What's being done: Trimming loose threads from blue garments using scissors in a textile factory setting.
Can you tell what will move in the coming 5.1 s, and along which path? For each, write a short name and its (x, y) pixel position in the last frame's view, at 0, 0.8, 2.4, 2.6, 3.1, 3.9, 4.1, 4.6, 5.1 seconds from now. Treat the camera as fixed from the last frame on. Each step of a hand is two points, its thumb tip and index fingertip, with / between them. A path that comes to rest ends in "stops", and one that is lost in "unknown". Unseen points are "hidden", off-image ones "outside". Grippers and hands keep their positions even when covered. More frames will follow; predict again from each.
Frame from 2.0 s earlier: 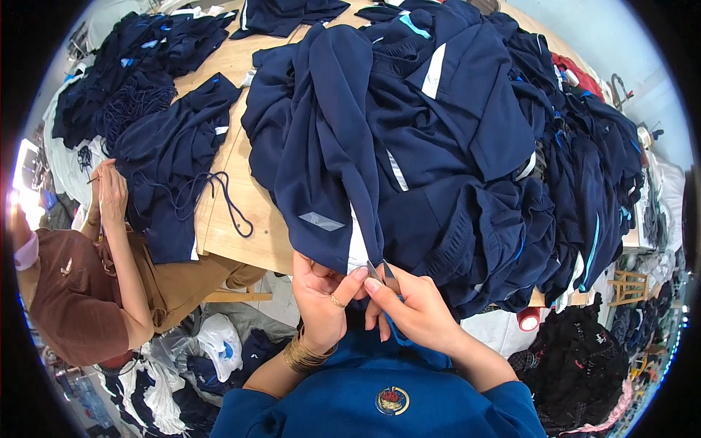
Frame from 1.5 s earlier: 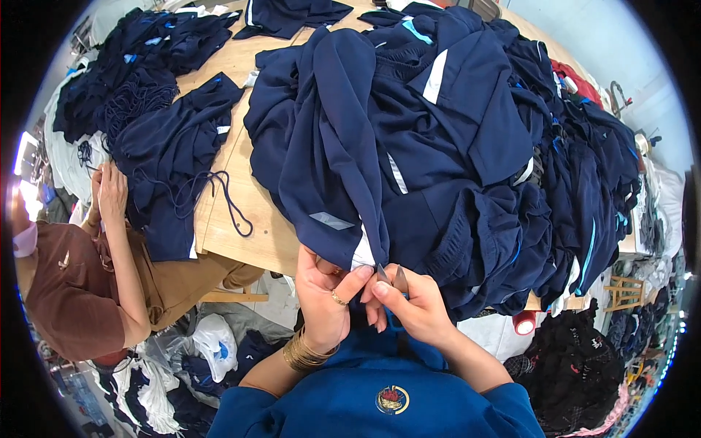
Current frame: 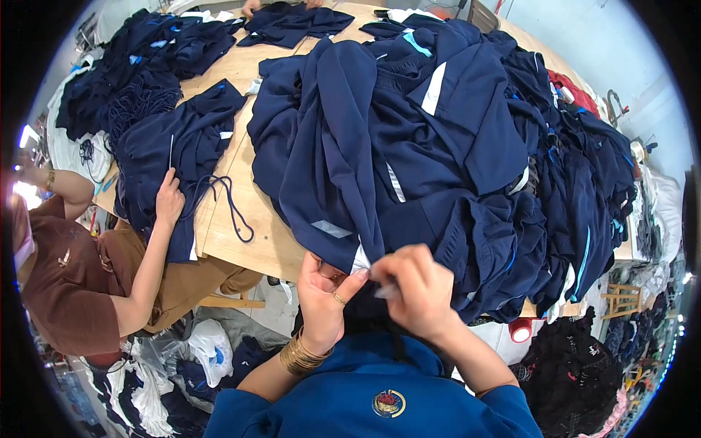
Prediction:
blue-handled thread snips: (390, 290) (439, 242) (403, 321) (423, 291) (398, 280) (397, 280) (401, 326) (406, 288) (407, 299)
left hand: (365, 268)/(339, 234) (361, 271)/(337, 237) (364, 272)/(343, 244) (359, 272)/(344, 246) (366, 274)/(345, 246) (367, 273)/(349, 244) (365, 270)/(351, 246) stops
right hand: (387, 277)/(382, 268) (419, 241)/(422, 236) (373, 334)/(370, 319) (386, 304)/(388, 301) (379, 283)/(385, 270) (380, 284)/(385, 269) (373, 334)/(376, 326) (388, 296)/(403, 269) (379, 315)/(399, 299)

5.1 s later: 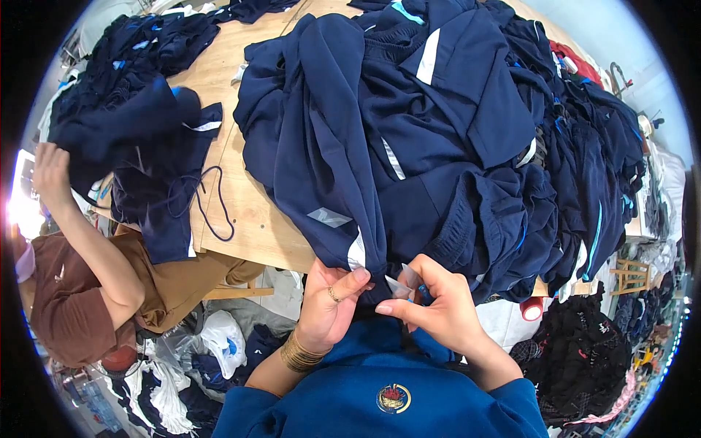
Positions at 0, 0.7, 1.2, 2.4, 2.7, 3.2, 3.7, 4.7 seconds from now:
blue-handled thread snips: (410, 289) (405, 295) (405, 293) (408, 291) (418, 294) (464, 271) (435, 252) (395, 285)
left hand: (363, 272)/(351, 236) (363, 272)/(347, 235) (361, 269)/(353, 241) (363, 269)/(356, 238) (369, 270)/(357, 236) (372, 268)/(355, 235) (346, 253)/(356, 234) (359, 262)/(361, 246)
right hand: (380, 308)/(401, 289) (384, 297)/(386, 294) (384, 299)/(384, 292) (388, 294)/(387, 282) (389, 276)/(393, 266) (447, 251)/(440, 253) (421, 256)/(416, 236) (382, 285)/(373, 295)

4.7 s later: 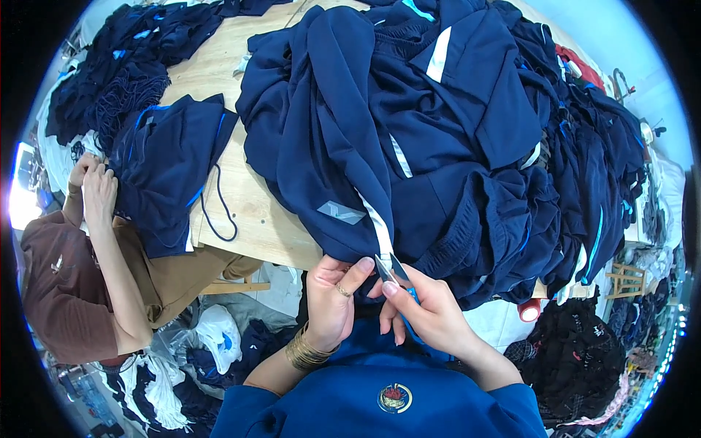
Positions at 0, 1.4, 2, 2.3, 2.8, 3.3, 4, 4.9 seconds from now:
blue-handled thread snips: (401, 285) (400, 287) (394, 289) (399, 285) (402, 284) (403, 284) (395, 281) (415, 289)
right hand: (389, 284)/(378, 295) (388, 283)/(373, 289) (381, 288)/(384, 274) (382, 288)/(379, 282) (387, 287)/(376, 288) (387, 285)/(377, 286) (393, 279)/(388, 290) (396, 285)/(389, 293)

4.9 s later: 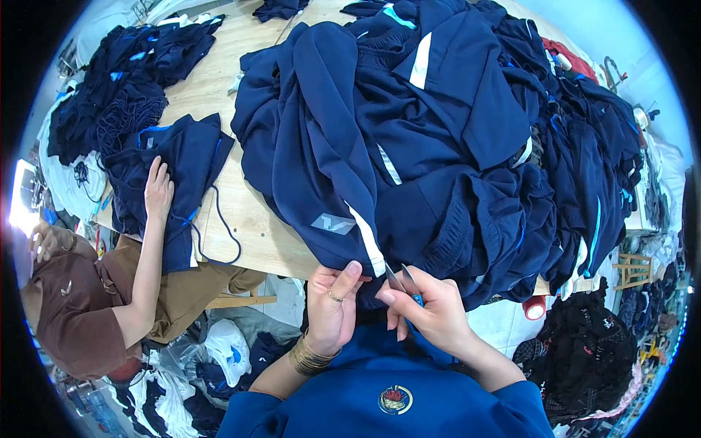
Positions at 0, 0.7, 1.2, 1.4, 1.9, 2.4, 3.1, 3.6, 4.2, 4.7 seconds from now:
blue-handled thread snips: (407, 292) (399, 288) (398, 285) (398, 283) (399, 282) (397, 276) (395, 267) (400, 277) (393, 270) (381, 280)
left hand: (353, 263)/(358, 249) (357, 269)/(360, 253) (355, 267)/(360, 251) (355, 266)/(360, 251) (358, 268)/(362, 255) (359, 266)/(365, 256) (327, 257)/(332, 242) (311, 250)/(316, 237) (328, 255)/(327, 237) (341, 259)/(335, 242)

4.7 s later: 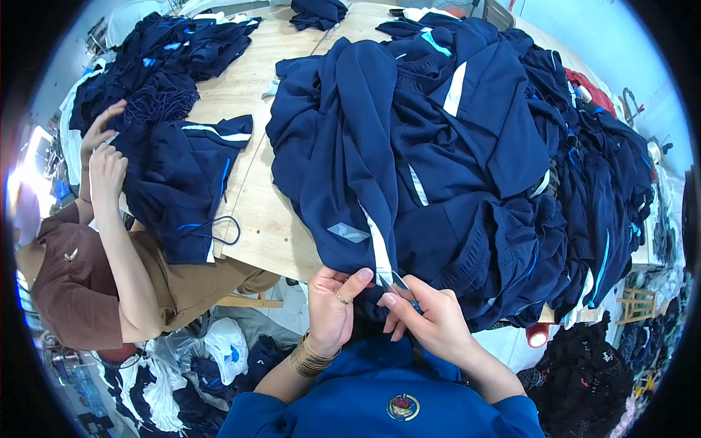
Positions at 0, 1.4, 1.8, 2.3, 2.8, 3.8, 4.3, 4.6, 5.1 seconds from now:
blue-handled thread snips: (403, 293) (401, 292) (405, 299) (401, 302) (403, 291) (413, 291) (417, 294) (421, 287) (423, 291)
navy shorts with white stripe: (361, 157) (361, 154) (362, 154) (362, 156) (360, 150) (331, 144) (334, 141) (334, 139) (334, 146)
left hand: (366, 270)/(363, 253) (374, 273)/(354, 243) (374, 273)/(356, 245) (376, 272)/(360, 248) (375, 267)/(357, 242) (396, 248)/(388, 235) (407, 250)/(396, 233) (411, 245)/(400, 230) (402, 254)/(395, 251)
right hand: (387, 300)/(388, 304) (386, 292)/(386, 299) (392, 288)/(384, 302) (390, 292)/(383, 301) (390, 285)/(384, 296) (410, 244)/(409, 273) (419, 248)/(412, 276) (422, 244)/(413, 271) (415, 249)/(405, 268)

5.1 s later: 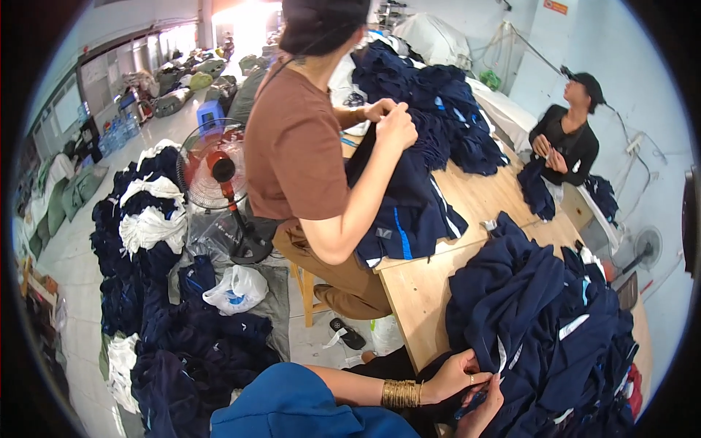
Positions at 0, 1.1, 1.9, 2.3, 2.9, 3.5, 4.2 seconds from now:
blue-handled thread snips: (472, 403) hidden (483, 393) (496, 392) (497, 374) (494, 376) hidden
navy shorts with white stripe: (517, 296) (515, 313) (523, 312) (523, 295) (515, 290) stops
left hand: (489, 373)/(484, 370) (477, 362)/(475, 342) (479, 366)/(471, 347) (482, 369)/(475, 355) (483, 365)/(479, 352) (481, 364)/(476, 352) (480, 366)/(476, 365)
right hand: (493, 377)/(478, 383) (500, 382)/(478, 390) (478, 381)/(472, 388) (493, 378)/(494, 377) (491, 363)/(497, 362) stops

